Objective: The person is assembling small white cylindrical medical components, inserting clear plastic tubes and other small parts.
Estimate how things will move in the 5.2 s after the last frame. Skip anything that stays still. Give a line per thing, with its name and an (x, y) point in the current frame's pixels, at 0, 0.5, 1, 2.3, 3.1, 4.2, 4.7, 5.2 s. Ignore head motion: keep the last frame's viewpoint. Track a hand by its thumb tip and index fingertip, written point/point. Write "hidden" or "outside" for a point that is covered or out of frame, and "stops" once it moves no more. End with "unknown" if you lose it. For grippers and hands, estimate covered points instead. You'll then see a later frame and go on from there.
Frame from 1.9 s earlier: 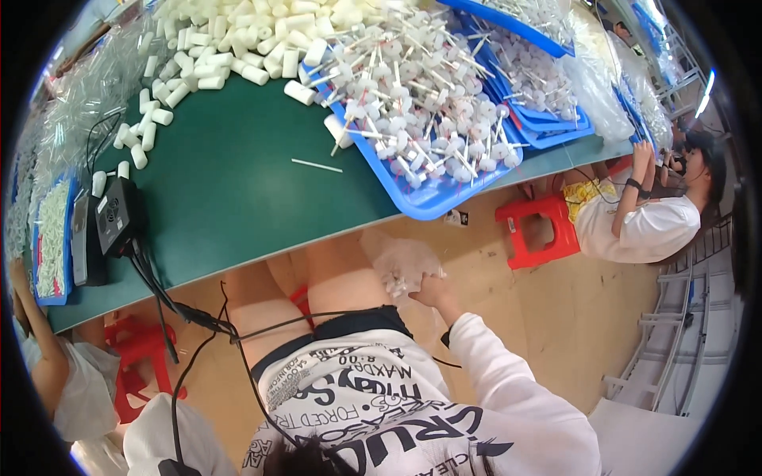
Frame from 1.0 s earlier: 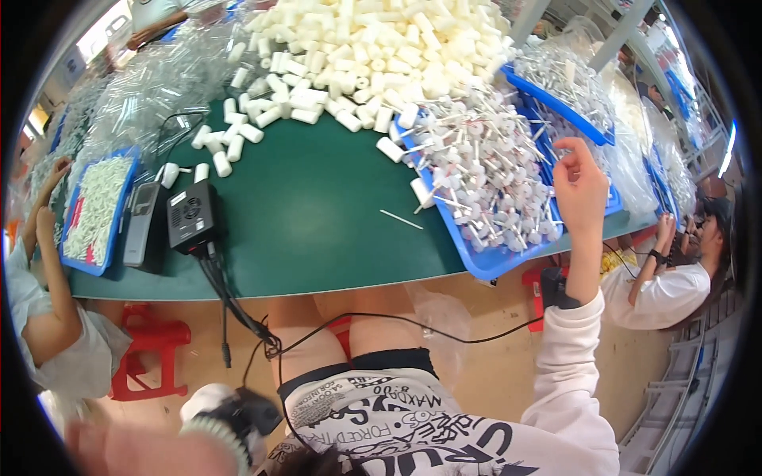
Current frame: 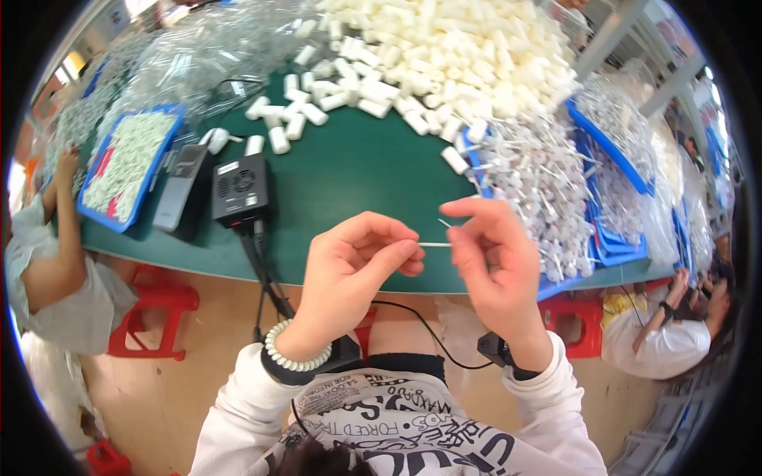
white stem with translucent cap and red wire: (431, 244) hidden hidden (268, 233) (379, 283) (366, 294) (387, 287) (387, 290)
white foam cylinder: hidden hidden hidden (337, 127) (440, 265) (408, 286) (417, 277) (418, 282)
left hand: (407, 245)/(411, 236) (517, 245)/(529, 165) (552, 266)/(563, 186) (260, 227)/(287, 249) (370, 297)/(370, 286) (358, 305)/(364, 287) (374, 303)/(374, 272) (382, 307)/(385, 276)
right hand: (453, 240)/(447, 212) (572, 229)/(572, 220) (500, 227)/(508, 221) (356, 126)/(361, 139) (457, 254)/(458, 282) (425, 262)/(424, 299) (427, 289)/(424, 258) (417, 296)/(414, 265)

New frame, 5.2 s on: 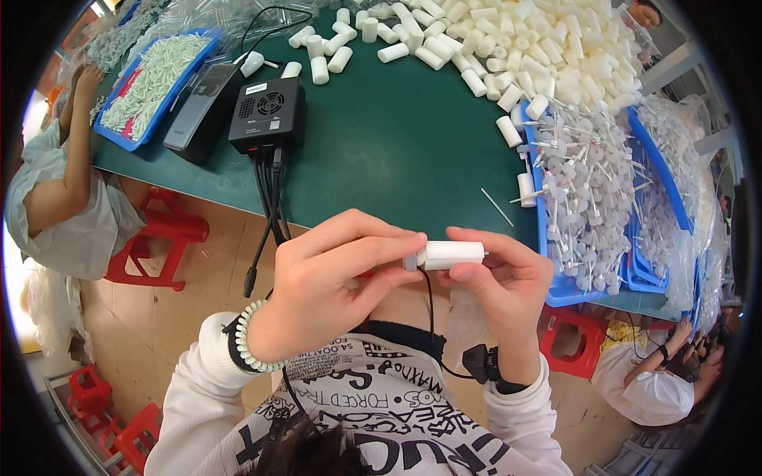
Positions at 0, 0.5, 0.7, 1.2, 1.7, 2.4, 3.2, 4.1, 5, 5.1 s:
white stem with translucent cap and red wire: (417, 256) (399, 257) (388, 255) (222, 182) (225, 149) (257, 198) (292, 188) (345, 242) (376, 274) (375, 260)
white foam cylinder: (454, 255) (435, 255) (423, 252) (245, 185) (219, 166) (246, 220) (332, 199) (378, 242) (406, 277) (404, 266)
clear plastic tube: hidden hidden hidden hidden hidden hidden (399, 239) (433, 248) (419, 279) (417, 268)
left hand: (405, 274)/(419, 238) (388, 265)/(391, 233) (379, 263)/(380, 231) (238, 201)/(225, 154) (220, 175)/(224, 135) (254, 216)/(255, 172) (299, 200)/(295, 160) (371, 257)/(355, 221) (396, 285)/(394, 238) (397, 285)/(387, 215)
right hand: (447, 271)/(452, 233) (429, 271)/(436, 226) (406, 275)/(409, 229) (329, 19)/(338, 11) outside/(360, 2) (348, 20)/(358, 6) (381, 264)/(383, 211) (420, 267)/(423, 219) (421, 279)/(403, 259) (418, 274)/(403, 247)

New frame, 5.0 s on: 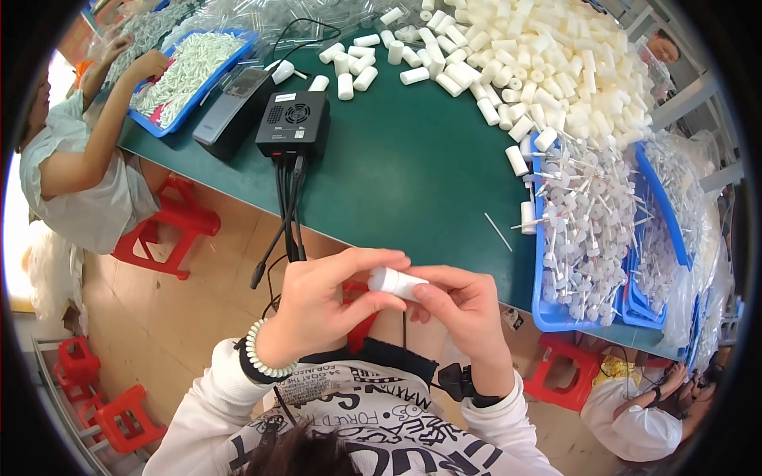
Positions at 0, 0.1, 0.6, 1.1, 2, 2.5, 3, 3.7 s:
white stem with translucent cap and red wire: (377, 280) (378, 267) (440, 280) (439, 313) (435, 331) (438, 312) (431, 294) (425, 318)
white foam cylinder: (405, 286) (404, 275) (422, 295) (409, 316) (406, 335) (401, 309) (392, 291) (400, 321)
clear plastic tube: (417, 289) (416, 279) (415, 299) (397, 317) (398, 336) (392, 310) (386, 291) (393, 323)
left hand: (394, 292)/(397, 248) (395, 292)/(393, 226) (412, 313)/(428, 287) (408, 333)/(415, 294) (406, 348)/(416, 305) (409, 325)/(417, 297) (404, 296)/(417, 284) (408, 334)/(408, 324)
right hand: (418, 289)/(404, 269) (416, 284)/(405, 258) (443, 296)/(444, 256) (442, 320)/(447, 301) (430, 336)/(437, 321) (436, 327)/(440, 303) (434, 312)/(437, 288) (431, 328)/(435, 313)

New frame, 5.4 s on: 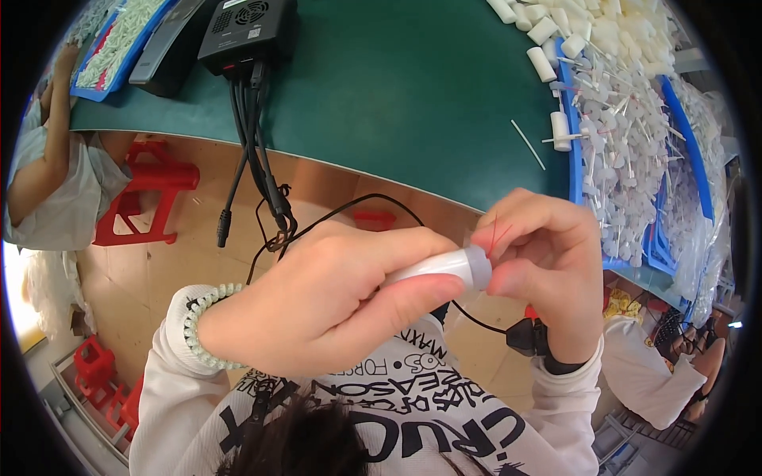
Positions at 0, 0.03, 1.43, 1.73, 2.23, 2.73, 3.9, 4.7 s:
white foam cylinder: (431, 271) (432, 272) (480, 302) hidden hidden hidden hidden hidden
clear plastic tube: (423, 274) (424, 275) (487, 306) hidden hidden hidden hidden hidden
white foam cylinder: outside outside outside outside outside outside (378, 126) (486, 161)
white stem with translucent cap and red wire: hidden hidden hidden hidden hidden (654, 228) (278, 140) hidden
left hand: (426, 292)/(450, 266) (428, 293)/(451, 268) (430, 327)/(434, 301) (400, 299)/(415, 290) (411, 286)/(428, 279) (424, 223)/(450, 219) (245, 75)/(283, 72) (375, 67)/(384, 70)
right hand: (485, 282)/(484, 221) (483, 283)/(482, 223) (473, 305)/(484, 298) (457, 294)/(463, 292) (604, 186)/(615, 187) (621, 215)/(646, 215) (362, 145)/(339, 75) (466, 188)/(456, 130)

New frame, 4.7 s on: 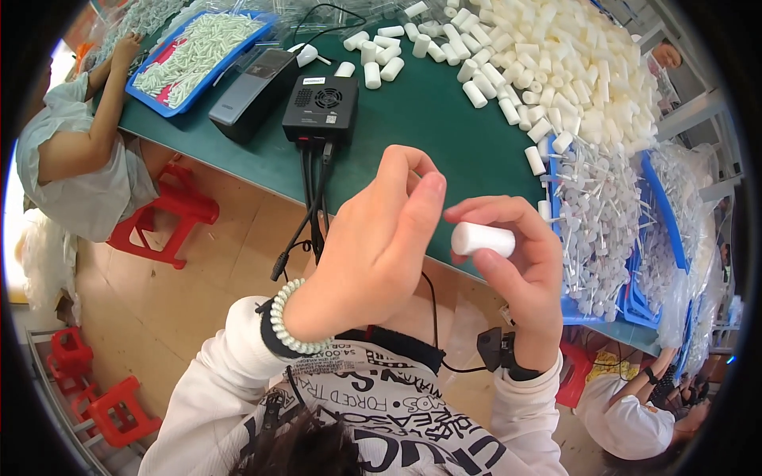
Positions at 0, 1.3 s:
white foam cylinder: (482, 240) (525, 255)
left hand: (429, 184)/(427, 177) (427, 274)/(449, 255)
right hand: (469, 257)/(466, 221) (542, 267)/(518, 235)

